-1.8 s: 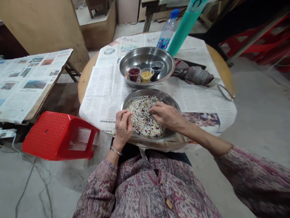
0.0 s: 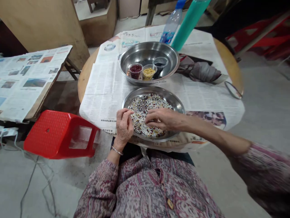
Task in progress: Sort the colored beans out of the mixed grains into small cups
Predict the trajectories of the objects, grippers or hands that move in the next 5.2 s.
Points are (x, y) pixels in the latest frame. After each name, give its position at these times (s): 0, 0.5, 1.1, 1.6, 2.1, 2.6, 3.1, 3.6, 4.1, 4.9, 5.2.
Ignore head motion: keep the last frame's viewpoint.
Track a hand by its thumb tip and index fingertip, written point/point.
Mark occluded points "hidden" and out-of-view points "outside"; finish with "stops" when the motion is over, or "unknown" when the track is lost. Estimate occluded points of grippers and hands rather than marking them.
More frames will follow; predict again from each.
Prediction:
right hand: (147, 124)/(147, 126) (147, 106)/(143, 102) (147, 126)/(144, 129) (151, 105)/(148, 102) (140, 123)/(136, 126) (150, 106)/(146, 106) (135, 124)/(133, 122) (150, 130)/(148, 134) (151, 105)/(148, 104) (144, 106)/(141, 99) (131, 117)/(130, 104)

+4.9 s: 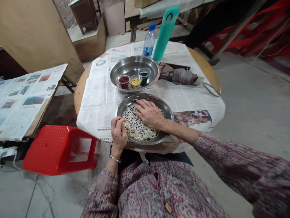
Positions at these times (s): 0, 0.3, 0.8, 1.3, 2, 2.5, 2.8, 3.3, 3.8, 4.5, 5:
left hand: (121, 123)/(127, 121) (122, 123)/(127, 121) (122, 123)/(127, 121) (122, 123)/(127, 121) (123, 123)/(128, 121) (124, 123)/(128, 121) (124, 123)/(128, 120) (123, 123)/(127, 120) (133, 129)/(132, 122) (143, 130)/(142, 124) (127, 112)/(131, 106)
right hand: (136, 113)/(134, 107) (126, 124)/(124, 112) (130, 122)/(125, 111) (136, 135)/(131, 118) (133, 136)/(126, 119) (135, 115)/(135, 102) (127, 123)/(124, 110) (131, 130)/(123, 118) (147, 117)/(145, 110) (145, 126)/(143, 127) (149, 109)/(143, 105)

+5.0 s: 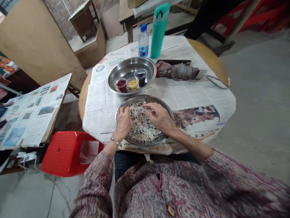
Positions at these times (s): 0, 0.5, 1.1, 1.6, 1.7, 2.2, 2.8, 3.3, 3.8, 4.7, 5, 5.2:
left hand: (128, 114)/(130, 109) (137, 111)/(137, 109) (142, 125)/(144, 121) (142, 119)/(144, 115) (146, 121)/(150, 118) (141, 123)/(140, 112) (147, 135)/(151, 134) (144, 127)/(145, 121) (155, 127)/(158, 127) (141, 119)/(140, 115) (154, 139)/(162, 130) (151, 125)/(156, 117)
right hand: (147, 111)/(141, 107) (155, 117)/(148, 114) (153, 117)/(149, 116) (155, 116)/(150, 115) (157, 116)/(152, 114) (158, 115)/(153, 113) (158, 115)/(153, 112) (158, 115)/(153, 113) (163, 114)/(159, 112) (161, 114)/(160, 109) stops

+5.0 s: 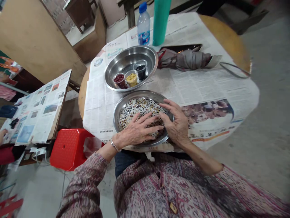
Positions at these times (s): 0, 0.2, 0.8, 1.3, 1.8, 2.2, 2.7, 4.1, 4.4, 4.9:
left hand: (153, 138)/(161, 129) (151, 124)/(156, 115) (159, 114)/(153, 101) (135, 119)/(138, 118) (145, 110)/(148, 108) (140, 133)/(141, 135) (144, 116)/(147, 109) (142, 115)/(147, 116) (143, 107)/(148, 105) (147, 110)/(150, 107)
right hand: (160, 112)/(159, 106) (160, 112)/(158, 106) (163, 111)/(159, 106) (167, 109)/(160, 105) (166, 109)/(160, 105) (165, 109)/(160, 106) (165, 109)/(160, 106) (162, 110)/(159, 108) stops

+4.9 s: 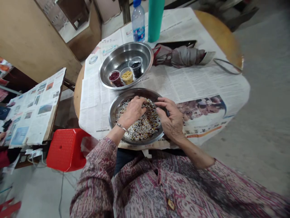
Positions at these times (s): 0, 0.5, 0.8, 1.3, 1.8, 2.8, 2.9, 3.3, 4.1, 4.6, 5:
left hand: (143, 108)/(147, 104) (139, 129)/(142, 132) (140, 116)/(144, 110) (142, 106)/(146, 101) (145, 108)/(149, 107) (147, 108)/(150, 106) (146, 107)/(149, 106) (134, 117)/(137, 119) (146, 106)/(150, 104) (138, 117)/(143, 117) (123, 123)/(124, 116)

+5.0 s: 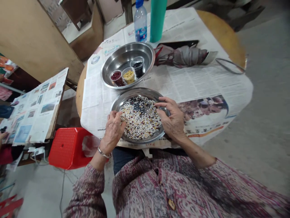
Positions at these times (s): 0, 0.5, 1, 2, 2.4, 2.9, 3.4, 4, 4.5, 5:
left hand: (124, 122)/(125, 115) (132, 111)/(139, 108) (143, 133)/(147, 133) (142, 115)/(146, 115) (139, 133)/(141, 136) (137, 114)/(138, 109) (159, 123)/(158, 108) (150, 132)/(144, 111) (145, 117)/(143, 103) (122, 121)/(125, 120)
right hand: (159, 109)/(155, 106) (158, 109)/(155, 106) (158, 109)/(155, 107) (158, 109)/(155, 107) (158, 109)/(155, 107) (158, 109)/(154, 107) (158, 109)/(154, 107) (158, 109)/(154, 107) (158, 109)/(154, 107) (144, 134)/(145, 138)

